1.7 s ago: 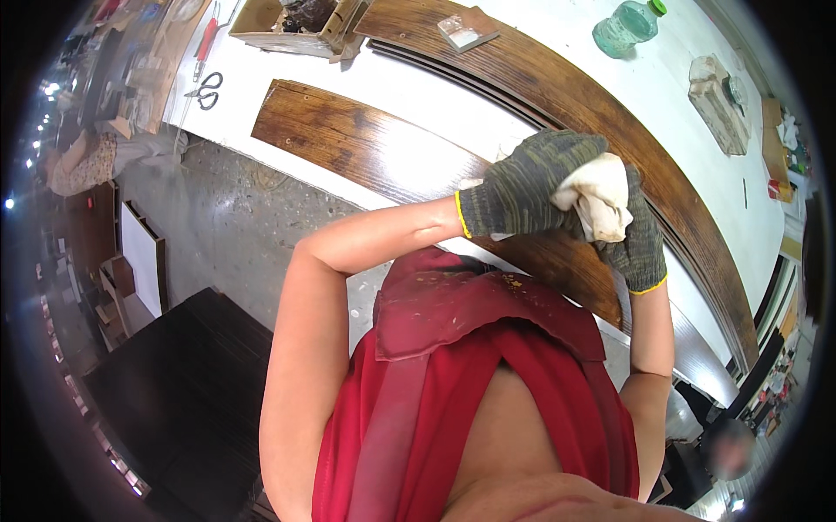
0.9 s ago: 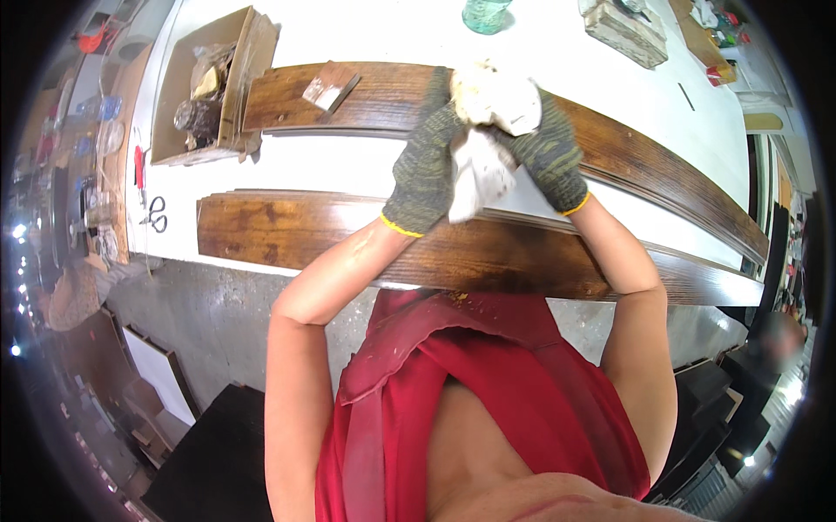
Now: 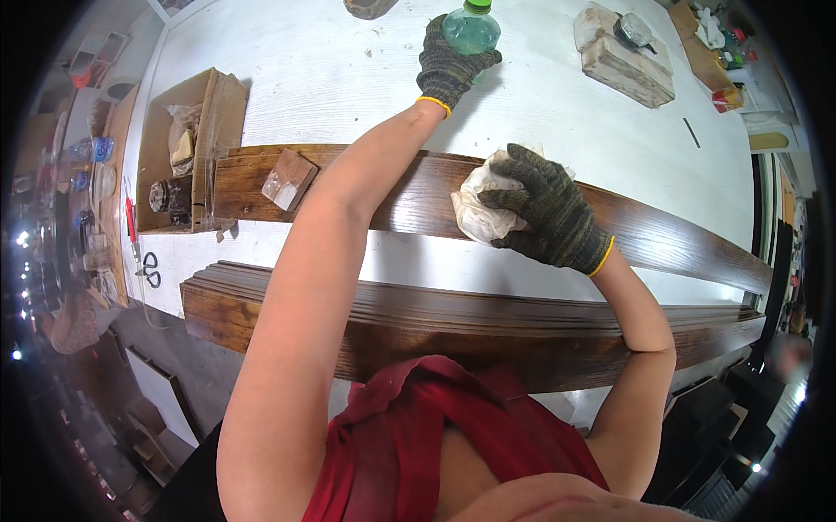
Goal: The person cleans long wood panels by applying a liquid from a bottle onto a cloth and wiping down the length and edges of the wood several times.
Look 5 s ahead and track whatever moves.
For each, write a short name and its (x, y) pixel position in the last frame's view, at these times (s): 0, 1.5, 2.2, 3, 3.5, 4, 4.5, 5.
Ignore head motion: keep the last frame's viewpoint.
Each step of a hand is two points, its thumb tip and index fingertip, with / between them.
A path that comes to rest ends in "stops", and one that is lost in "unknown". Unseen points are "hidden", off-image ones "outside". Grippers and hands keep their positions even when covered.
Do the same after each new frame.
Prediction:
crumpled white cloth: (490, 200) (381, 120) (261, 222) (269, 223) (183, 283) (184, 276) (195, 283) (181, 278)
green plastic bottle: (470, 29) (402, 297) (311, 354) (307, 359) (273, 378) (300, 366) (301, 361) (295, 355)
left hand: (502, 61)/(451, 18) (376, 293)/(402, 228) (281, 361)/(296, 304) (279, 361)/(288, 312) (313, 410)/(247, 354) (322, 391)/(277, 341) (319, 387)/(275, 335) (313, 382)/(271, 336)
right hand: (502, 230)/(485, 191) (402, 121)/(393, 111) (261, 240)/(245, 193) (258, 231)/(255, 215) (200, 296)/(175, 274) (195, 287)/(182, 274) (207, 290)/(193, 278) (192, 287)/(182, 274)

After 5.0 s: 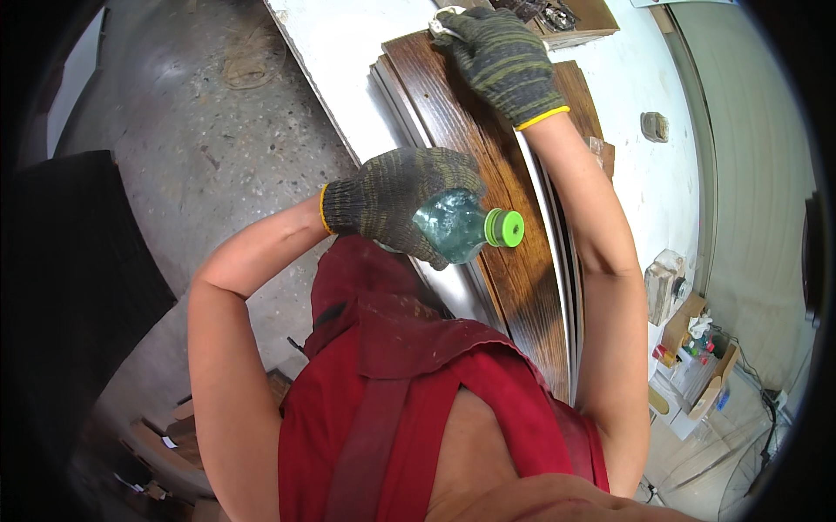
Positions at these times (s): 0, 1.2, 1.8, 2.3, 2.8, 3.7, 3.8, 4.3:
crumpled white cloth: (445, 22) (447, 61) (463, 46) (508, 191) (516, 314) (548, 367) (551, 372) (602, 376)
green plastic bottle: (461, 226) (457, 222) (449, 217) (433, 216) (344, 186) (660, 178) (652, 183) (656, 206)
left hand: (432, 260)/(477, 191) (431, 260)/(474, 192) (422, 255)/(473, 187) (412, 244)/(466, 187) (334, 171)/(371, 106) (664, 188)/(679, 164) (657, 196)/(670, 166) (620, 272)/(648, 242)
right hand: (443, 44)/(443, 20) (450, 84)/(437, 59) (470, 81)/(447, 47) (514, 224)/(496, 202) (522, 342)/(517, 327) (543, 390)/(550, 373) (545, 391)/(553, 370) (588, 381)/(599, 375)

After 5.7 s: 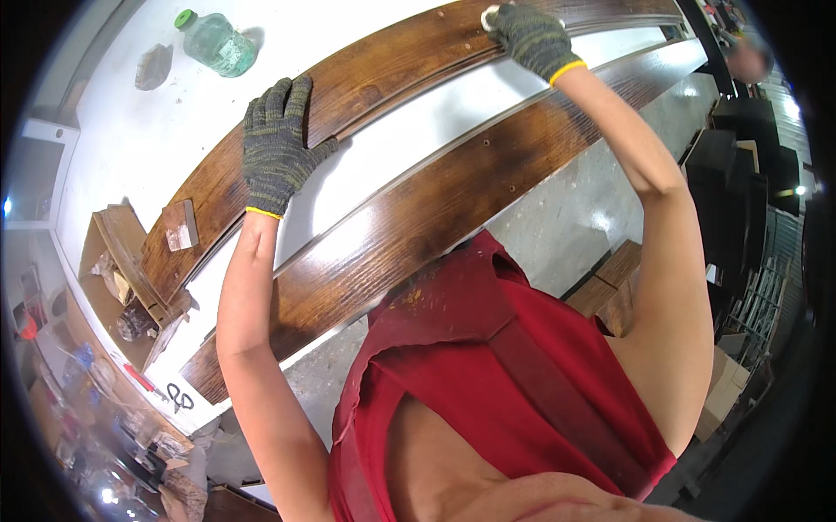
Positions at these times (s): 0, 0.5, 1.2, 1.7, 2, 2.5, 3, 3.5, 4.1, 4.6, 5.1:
crumpled white cloth: (491, 18) (480, 28) (472, 33) (473, 33) (473, 33) (474, 33) (483, 37) (553, 23) (367, 226) (367, 277) (362, 279)
small sanding block: (179, 226) (179, 226) (179, 226) (179, 226) (179, 226) (179, 226) (179, 226) (179, 226) (179, 226) (177, 233) (322, 116)
left hand: (335, 140)/(301, 80) (335, 140)/(301, 82) (334, 139)/(300, 81) (336, 140)/(299, 81) (324, 147)/(297, 86) (317, 162)/(291, 92) (315, 156)/(292, 92) (321, 149)/(296, 87) (352, 188)/(312, 151) (360, 262)/(334, 228) (349, 281)/(312, 241)
right hand: (485, 34)/(484, 28) (483, 38)/(483, 33) (473, 44)/(467, 34) (508, 4)/(511, 3) (510, 2)/outside (498, 48)/(472, 40) (488, 60)/(465, 51) (551, 29)/(540, 22) (394, 242)/(342, 194) (190, 222)/(161, 226) (337, 120)/(312, 94)

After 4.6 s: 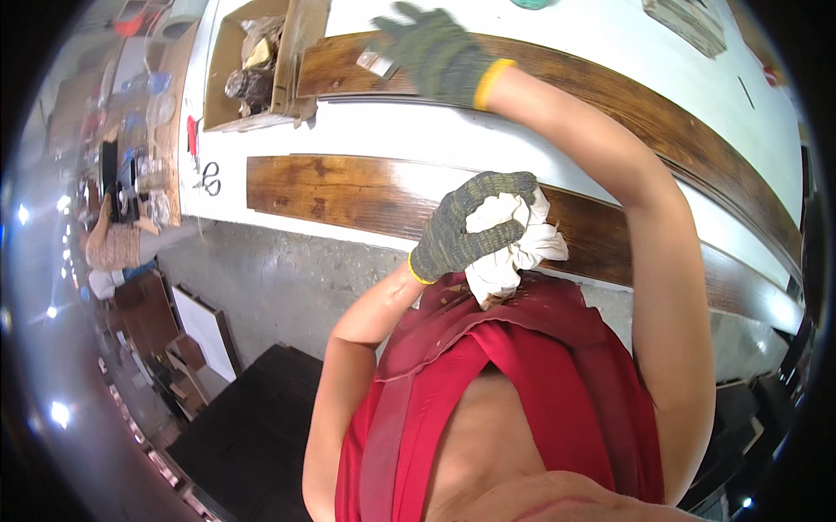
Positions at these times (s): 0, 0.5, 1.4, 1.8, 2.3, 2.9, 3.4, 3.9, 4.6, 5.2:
crumpled white cloth: (512, 244) (505, 242) (496, 238) (495, 240) (498, 242) (497, 242) (496, 241) (499, 242) (508, 243) (500, 243)
small sanding block: (379, 59) (593, 108) (701, 177) (701, 178) (712, 187) (706, 181) (701, 174) (732, 199) (601, 122) (738, 203)
left hand: (518, 228)/(524, 186) (498, 233)/(496, 177) (485, 226)/(476, 165) (481, 227)/(471, 168) (486, 229)/(477, 171) (486, 227)/(479, 169) (485, 228)/(477, 168) (489, 230)/(481, 170) (503, 231)/(499, 169) (494, 230)/(488, 171)
right hand: (398, 62)/(370, 40) (596, 121)/(599, 86) (694, 195)/(713, 166) (697, 198)/(713, 169) (702, 205)/(721, 176) (699, 200)/(717, 172) (695, 196)/(713, 167) (724, 214)/(747, 193) (598, 142)/(602, 105) (737, 216)/(745, 186)

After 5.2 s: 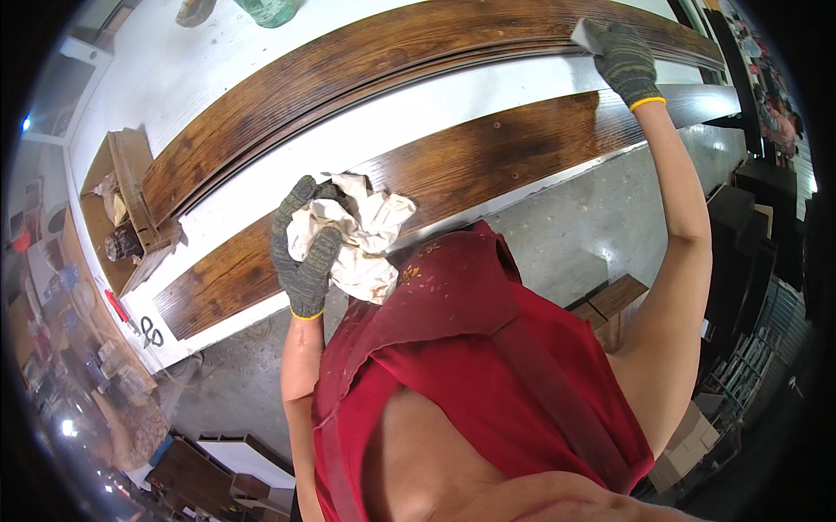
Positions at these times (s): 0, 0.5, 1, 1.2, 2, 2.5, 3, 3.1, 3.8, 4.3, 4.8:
crumpled white cloth: (353, 238) (371, 249) (340, 255) (339, 258) (336, 264) (328, 281) (315, 314) (314, 309) (305, 302) (300, 309) (303, 313)
small sanding block: (588, 37) (518, 33) (205, 229) (176, 314) (152, 295) (172, 322) (169, 320) (185, 334) (185, 338) (160, 317) (191, 331)
left hand: (336, 231)/(303, 185) (365, 237)/(339, 190) (333, 244)/(309, 216) (336, 251)/(315, 223) (334, 253)/(316, 236) (331, 280)/(317, 259) (299, 296)/(274, 275) (298, 291)/(271, 271) (288, 284)/(259, 267) (283, 289)/(255, 274) (293, 292)/(270, 275)
right hand: (596, 49)/(583, 18) (530, 53)/(505, 24) (229, 241)/(195, 212) (192, 310)/(169, 307) (157, 299)/(147, 282) (181, 323)/(166, 311) (178, 325)/(166, 317) (193, 333)/(176, 332) (194, 336)/(174, 333) (172, 323)/(157, 313) (200, 332)/(175, 329)

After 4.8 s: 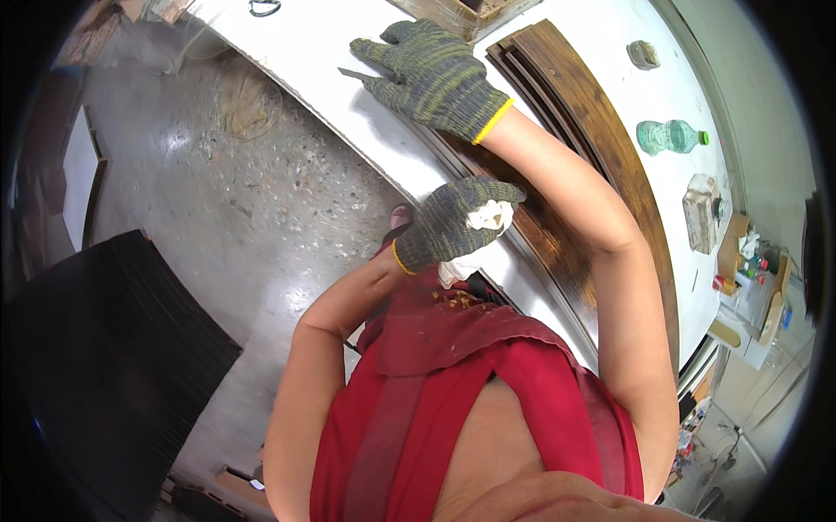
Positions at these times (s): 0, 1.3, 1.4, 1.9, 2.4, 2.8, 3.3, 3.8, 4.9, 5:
crumpled white cloth: (473, 241) (431, 254) (436, 253) (443, 262) (479, 300) (534, 361) (563, 387) (603, 391) (638, 407) (641, 408)
small sanding block: (364, 70) (518, 123) (492, 82) (592, 240) (625, 309) (626, 308) (643, 350) (644, 378) (660, 397) (661, 399)
left hand: (498, 227)/(517, 201) (459, 246)/(475, 206) (459, 244)/(477, 210) (456, 252)/(476, 235) (490, 293)/(508, 267) (537, 357)/(562, 341) (569, 379)/(591, 355) (606, 386)/(619, 373) (640, 402)/(649, 391) (642, 403)/(651, 393)
right hand: (369, 86)/(360, 42) (514, 132)/(526, 101) (486, 109)/(494, 75) (579, 252)/(605, 235) (615, 310)/(634, 303) (615, 316)/(629, 310) (634, 353)/(645, 351) (638, 377)/(650, 376) (658, 403)/(659, 405) (656, 399)/(663, 399)

